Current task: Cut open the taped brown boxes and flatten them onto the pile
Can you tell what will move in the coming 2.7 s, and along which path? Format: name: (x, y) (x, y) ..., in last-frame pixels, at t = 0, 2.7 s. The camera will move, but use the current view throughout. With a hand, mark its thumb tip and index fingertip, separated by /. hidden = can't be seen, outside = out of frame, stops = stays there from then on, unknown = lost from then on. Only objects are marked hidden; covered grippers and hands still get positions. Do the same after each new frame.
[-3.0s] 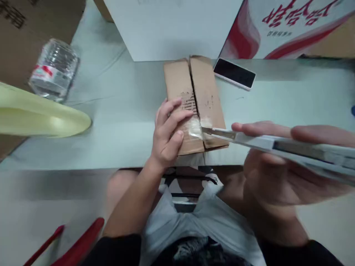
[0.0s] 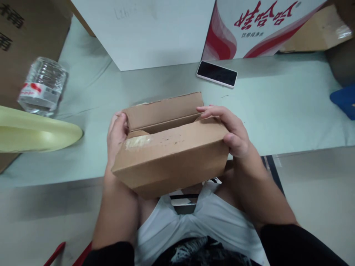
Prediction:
small brown taped cardboard box: (169, 146) (159, 118)
right hand: (219, 139)/(198, 121) (217, 110)/(218, 108)

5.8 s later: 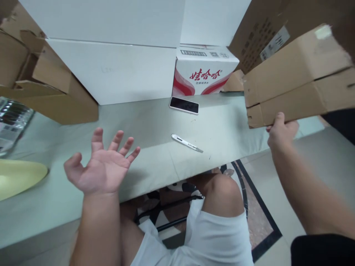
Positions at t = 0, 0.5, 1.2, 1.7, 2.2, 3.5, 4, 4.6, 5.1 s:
small brown taped cardboard box: (300, 78) (237, 85) stops
small brown taped cardboard box: (58, 87) (58, 87) (58, 87) (79, 120) (137, 159) (129, 153) (153, 127) (144, 135) (148, 135)
left hand: (78, 150)/(100, 131) (72, 150)/(97, 131) outside/(30, 164) outside/(4, 185) (38, 167)/(65, 150) (76, 153)/(80, 141) (136, 151)/(142, 162) (146, 167)/(151, 150) (144, 164)/(152, 149)
right hand: (276, 115)/(280, 117) (240, 99)/(242, 97) (76, 114)/(71, 114) (85, 134)/(97, 143) (176, 165)/(181, 167) (176, 147)/(166, 146) (176, 155)/(168, 138) (167, 162)/(159, 154) (188, 145)/(187, 143)

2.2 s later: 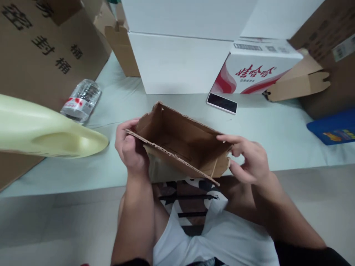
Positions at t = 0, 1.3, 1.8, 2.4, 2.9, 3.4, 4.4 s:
small brown taped cardboard box: (179, 145) (167, 138) (192, 118) (184, 125) (188, 125) stops
white utility knife: (222, 142) (222, 142) (222, 142) (222, 142) (219, 138) (260, 152) (236, 165)
left hand: (128, 134)/(138, 125) (138, 130)/(141, 120) (179, 138)/(178, 149) (194, 153)/(196, 139) (192, 150)/(197, 138) (195, 150)/(200, 138) (196, 151)/(199, 139)
right hand: (225, 157)/(230, 160) (218, 140)/(203, 138) (224, 148)/(216, 130) (211, 153)/(202, 144) (221, 142)/(219, 140) (231, 151)/(237, 146) (215, 155)/(220, 161)

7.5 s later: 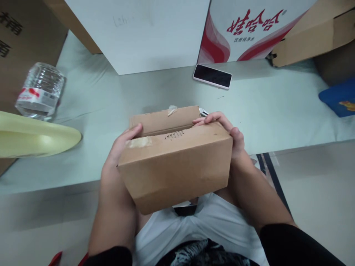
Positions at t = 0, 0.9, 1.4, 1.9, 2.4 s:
small brown taped cardboard box: (175, 159) (179, 158) (180, 156) (158, 120) (161, 125)
left hand: (147, 121)/(152, 127) (130, 124)/(161, 126) (142, 141)/(156, 125) (96, 115)/(108, 114) (100, 116)/(121, 109)
right hand: (232, 128)/(204, 124) (225, 115)/(215, 107) unknown

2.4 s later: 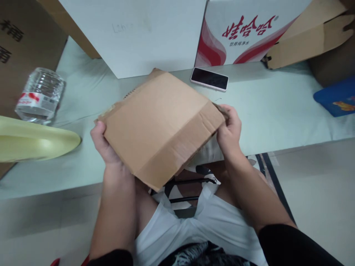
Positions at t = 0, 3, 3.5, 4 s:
small brown taped cardboard box: (160, 127) (307, 31) (291, 43) (286, 49)
right hand: (214, 117)/(216, 110) (303, 44)/(296, 47) (284, 58)/(278, 70) (256, 82)/(258, 83)

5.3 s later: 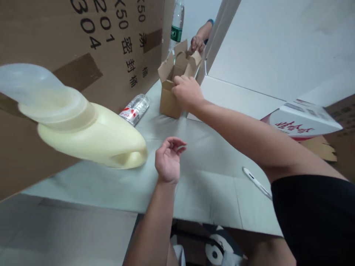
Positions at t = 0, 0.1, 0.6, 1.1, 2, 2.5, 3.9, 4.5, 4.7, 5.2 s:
small brown taped cardboard box: (174, 85) (176, 93) (196, 122) (184, 124) (248, 175) (251, 170) (250, 178) (252, 182) (229, 167) (254, 154)
left hand: (164, 142)/(176, 143) (159, 144)/(167, 145) (173, 146)/(170, 150) (180, 141)/(175, 141) (204, 157)/(207, 143) (207, 156)/(211, 143) (227, 160)/(221, 157) (222, 157)/(225, 155) (199, 147)/(203, 143) (223, 155)/(215, 168)
right hand: (177, 91)/(174, 96) (183, 101)/(176, 106) (267, 170)/(257, 168) (230, 152)/(225, 138) (291, 215)/(288, 212) (289, 199)/(290, 181) (271, 189)/(274, 172) (288, 203)/(270, 179) (276, 181)/(252, 171) (286, 207)/(279, 180)

